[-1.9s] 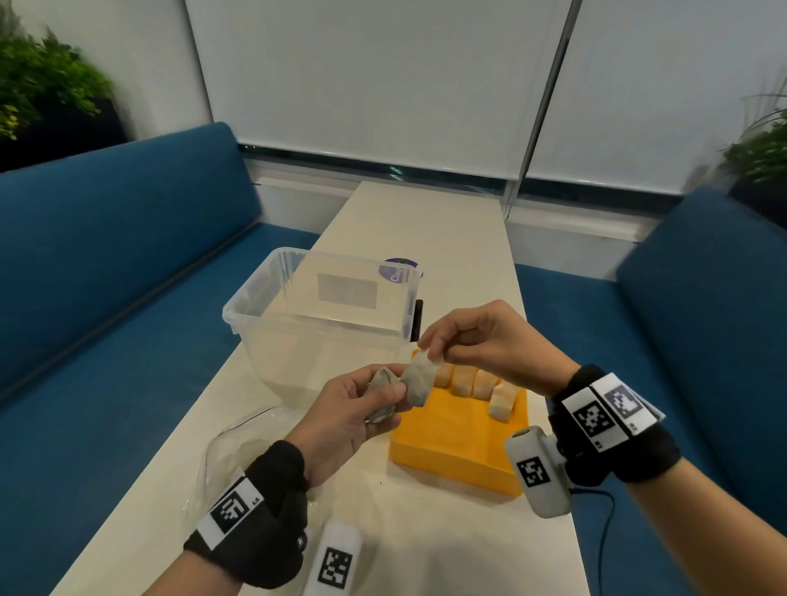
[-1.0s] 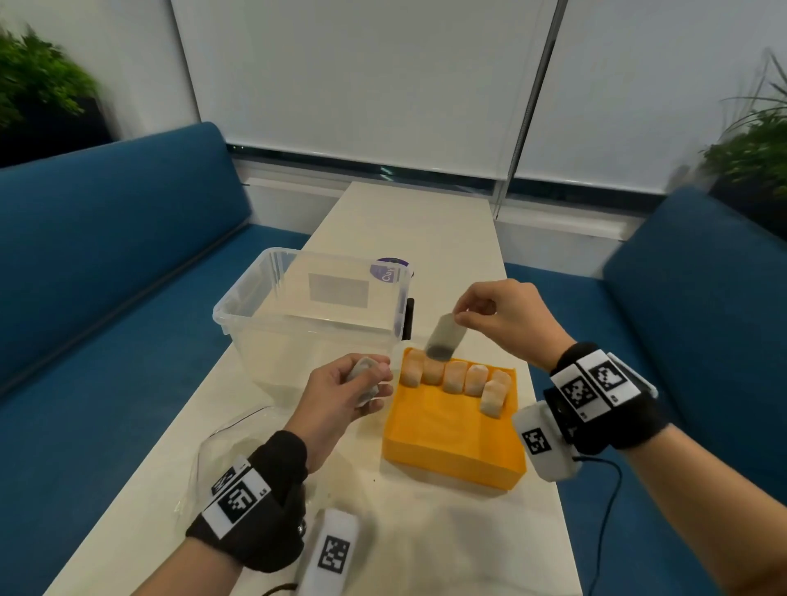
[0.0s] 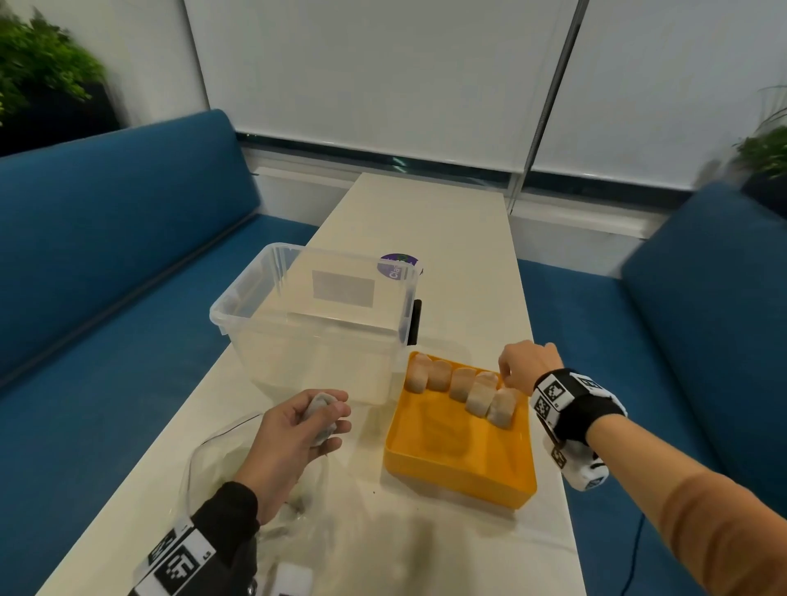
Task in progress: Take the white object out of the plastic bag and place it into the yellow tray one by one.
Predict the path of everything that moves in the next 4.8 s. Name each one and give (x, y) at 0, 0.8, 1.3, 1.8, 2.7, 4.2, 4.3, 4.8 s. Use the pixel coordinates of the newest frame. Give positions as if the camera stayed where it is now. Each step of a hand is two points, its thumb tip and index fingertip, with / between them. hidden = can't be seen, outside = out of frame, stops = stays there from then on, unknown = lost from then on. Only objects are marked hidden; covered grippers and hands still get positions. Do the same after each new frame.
clear plastic bag: (240, 473) (240, 473) (240, 473) (240, 473) (240, 473) (268, 486) (271, 491) (263, 515)
white tea bag: (321, 413) (319, 426) (350, 414) (401, 383) (461, 381) (448, 401) stops
left hand: (342, 407)/(348, 401) (338, 418)/(345, 412) (358, 414)/(372, 390) (408, 400)/(406, 381) (357, 406)/(364, 392) (281, 477)/(254, 443) (278, 480)/(261, 457) (235, 469)/(233, 459)
right hand: (510, 367)/(507, 374) (501, 365)/(506, 374) (427, 355)/(424, 354) (406, 362)/(406, 360) (462, 361)/(457, 366) (302, 506)/(304, 451) (300, 509)/(313, 449) (300, 520)/(319, 464)

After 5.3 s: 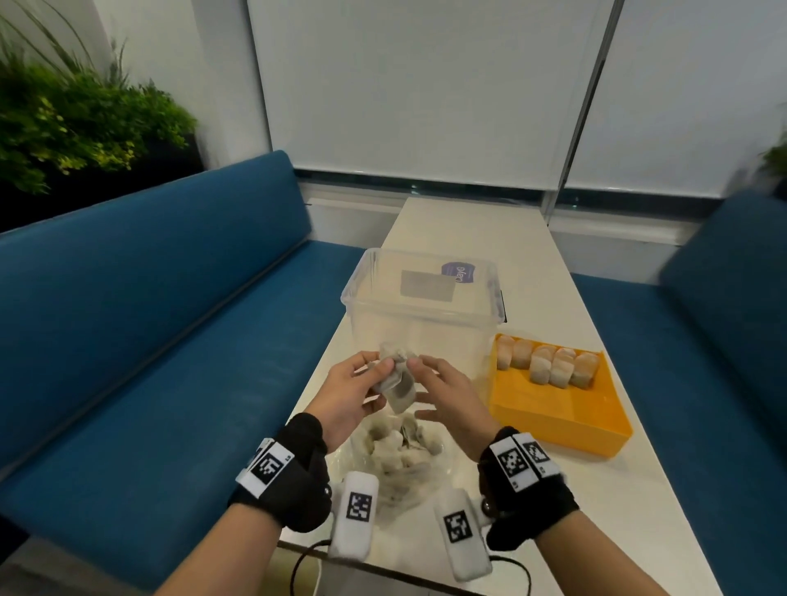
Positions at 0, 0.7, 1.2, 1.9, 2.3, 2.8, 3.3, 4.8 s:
white tea bag: hidden hidden (406, 360) (447, 316) (548, 295) (538, 359) (549, 357) (549, 357)
white tea bag: (396, 379) (385, 384) (390, 399) (398, 339) (419, 351) (427, 361) (413, 366) (448, 348)
left hand: (392, 360)/(396, 362) (390, 366)/(414, 373) (390, 353)/(406, 353) (431, 335)/(431, 334) (449, 346)/(447, 337) (450, 354)/(450, 346) (437, 361)/(432, 353) (468, 348)/(464, 346)
right hand: (408, 358)/(412, 358) (397, 381)/(408, 370) (421, 347)/(425, 351) (447, 296)/(441, 293) (553, 277)/(545, 277) (536, 349)/(531, 353) (530, 328)/(529, 328) (507, 293)/(501, 291)

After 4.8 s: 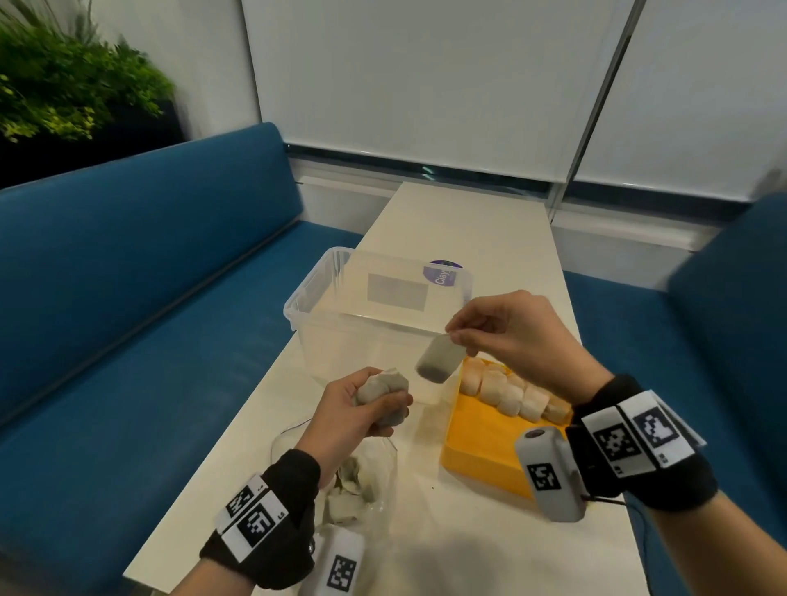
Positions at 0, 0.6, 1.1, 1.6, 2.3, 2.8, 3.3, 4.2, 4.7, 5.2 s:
white tea bag: (440, 358) (473, 399) (494, 388) stops
white tea bag: hidden hidden hidden (421, 381) (437, 360) (513, 344) (469, 394) (472, 390) stops
white tea bag: hidden hidden hidden hidden hidden hidden hidden hidden (450, 353) (473, 350)
white tea bag: (382, 391) (372, 401) (369, 399) (397, 385) (394, 367) (385, 371) (364, 380) (416, 381) (425, 392) (429, 357)
left hand: (405, 393)/(403, 389) (390, 397)/(388, 395) (390, 406)/(386, 390) (427, 400)/(426, 375) (417, 376)/(421, 362) (412, 375)/(409, 365) (391, 383)/(388, 374) (444, 398)/(444, 379) (440, 372)/(446, 364) (455, 363)/(456, 344)
right hand: (454, 334)/(448, 330) (481, 377)/(476, 380) (489, 350)/(489, 346) (418, 362)/(415, 352) (453, 340)/(446, 333) (525, 326)/(521, 325) (480, 379)/(476, 384) (418, 368)/(415, 357) (459, 330)/(460, 331) (482, 319)/(471, 313)

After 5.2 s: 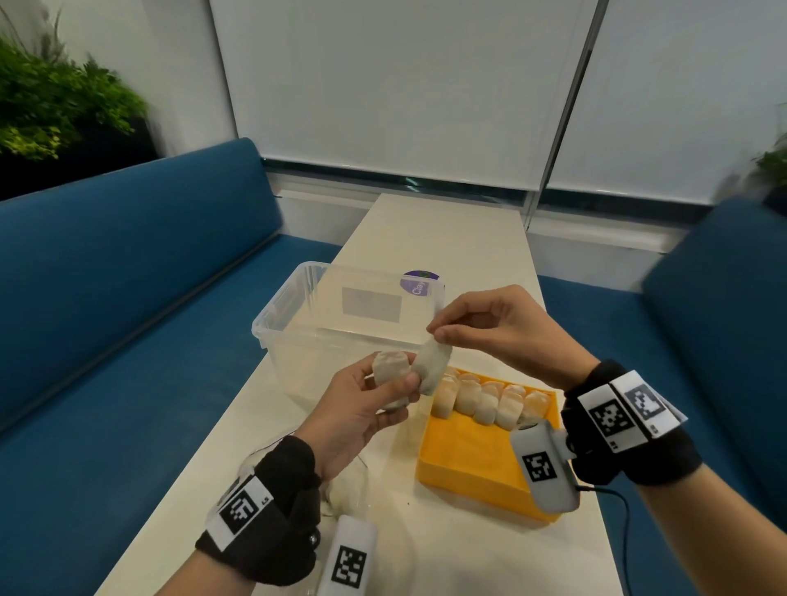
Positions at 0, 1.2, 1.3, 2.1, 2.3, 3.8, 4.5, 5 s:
clear plastic bag: (338, 492) (338, 492) (338, 492) (338, 492) (338, 492) (338, 492) (298, 529) (299, 519)
white tea bag: (432, 364) (464, 433) (464, 419) (463, 406) stops
white tea bag: (391, 372) (360, 382) (356, 389) (408, 384) (428, 376) (489, 420) (483, 420) (479, 420)
left hand: (415, 377)/(419, 357) (374, 392)/(368, 374) (368, 396)/(364, 379) (414, 403)/(417, 376) (429, 387)/(427, 362) (340, 433)/(344, 409) (284, 477)/(293, 473) (320, 499)/(293, 459)
right hand: (439, 332)/(430, 327) (474, 410)/(470, 411) (474, 395)/(469, 398) (405, 366)/(397, 349) (433, 360)/(425, 357) (496, 393)/(491, 399) (414, 404)/(402, 402) (333, 515)/(332, 465)

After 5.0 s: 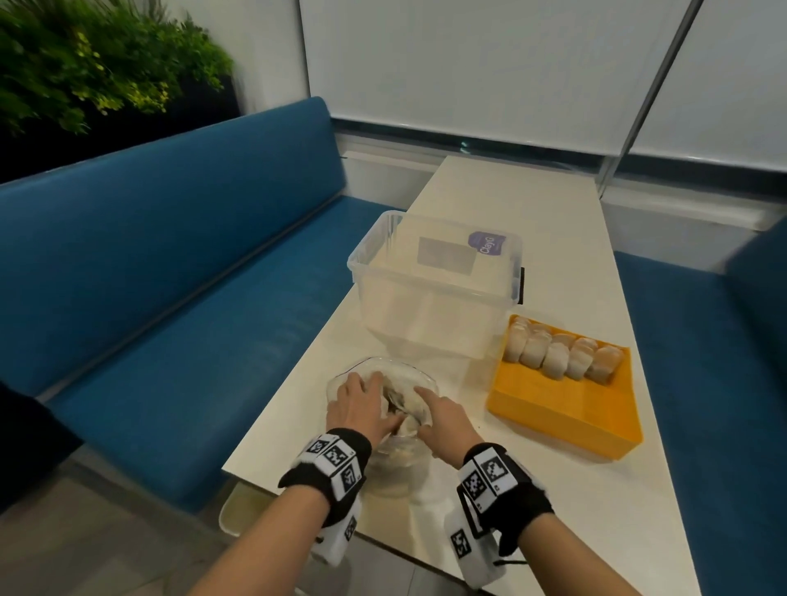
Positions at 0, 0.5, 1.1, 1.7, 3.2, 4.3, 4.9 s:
white tea bag: hidden hidden hidden hidden (453, 338) (588, 386) (589, 368)
white tea bag: hidden hidden (380, 354) (384, 384) (418, 348) (482, 355) (495, 357)
left hand: (404, 411)/(380, 378) (383, 402)/(382, 397) (374, 348)/(372, 345) (375, 348)/(381, 348) (442, 336)/(453, 328) (511, 343)/(498, 337) (519, 370)/(519, 347)
right hand: (418, 423)/(414, 386) (423, 438)/(427, 397) (388, 376)/(411, 341) (389, 384)/(394, 371) (457, 315)/(450, 320) (595, 364)/(584, 366) (573, 312)/(561, 316)

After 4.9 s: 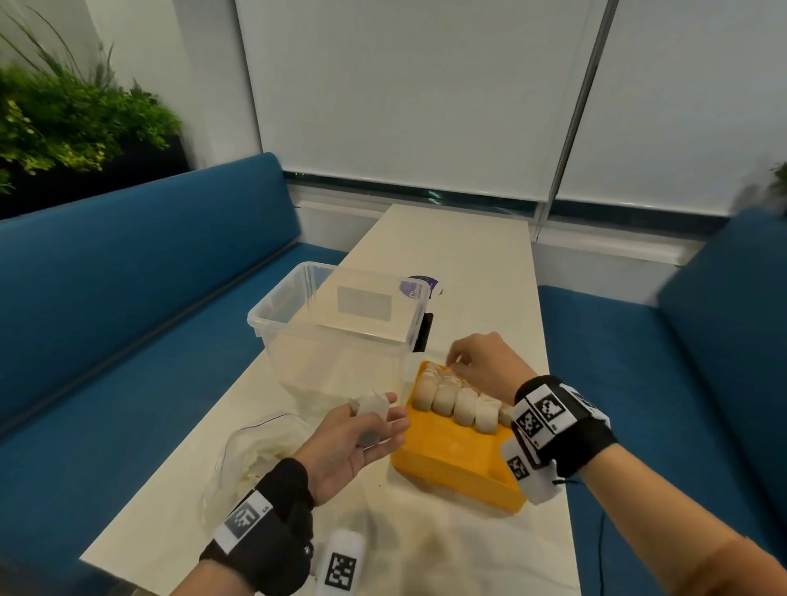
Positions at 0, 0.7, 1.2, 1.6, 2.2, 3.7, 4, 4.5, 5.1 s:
clear plastic bag: (256, 467) (256, 467) (256, 467) (256, 467) (256, 467) (256, 467) (256, 467) (256, 467) (260, 494)
white tea bag: hidden (423, 381) (485, 369) (509, 432) (509, 419) hidden hidden hidden hidden
white tea bag: (370, 412) (387, 405) (391, 401) (373, 411) (360, 415) (442, 365) (420, 415) (424, 394) hidden
left hand: (392, 425)/(398, 399) (405, 394)/(418, 391) (418, 408)/(426, 402) (399, 412)/(404, 405) (378, 429)/(391, 405) (359, 399)/(367, 389) (316, 411)/(326, 403) (274, 424)/(286, 416) (244, 427)/(254, 424)
right hand: (455, 360)/(448, 363) (429, 356)/(430, 356) (490, 351)/(487, 351) (514, 409)/(513, 407) (513, 361)/(510, 361) (445, 349)/(441, 353) (428, 394)/(424, 398) (435, 372)/(435, 372) (344, 383)/(337, 386)

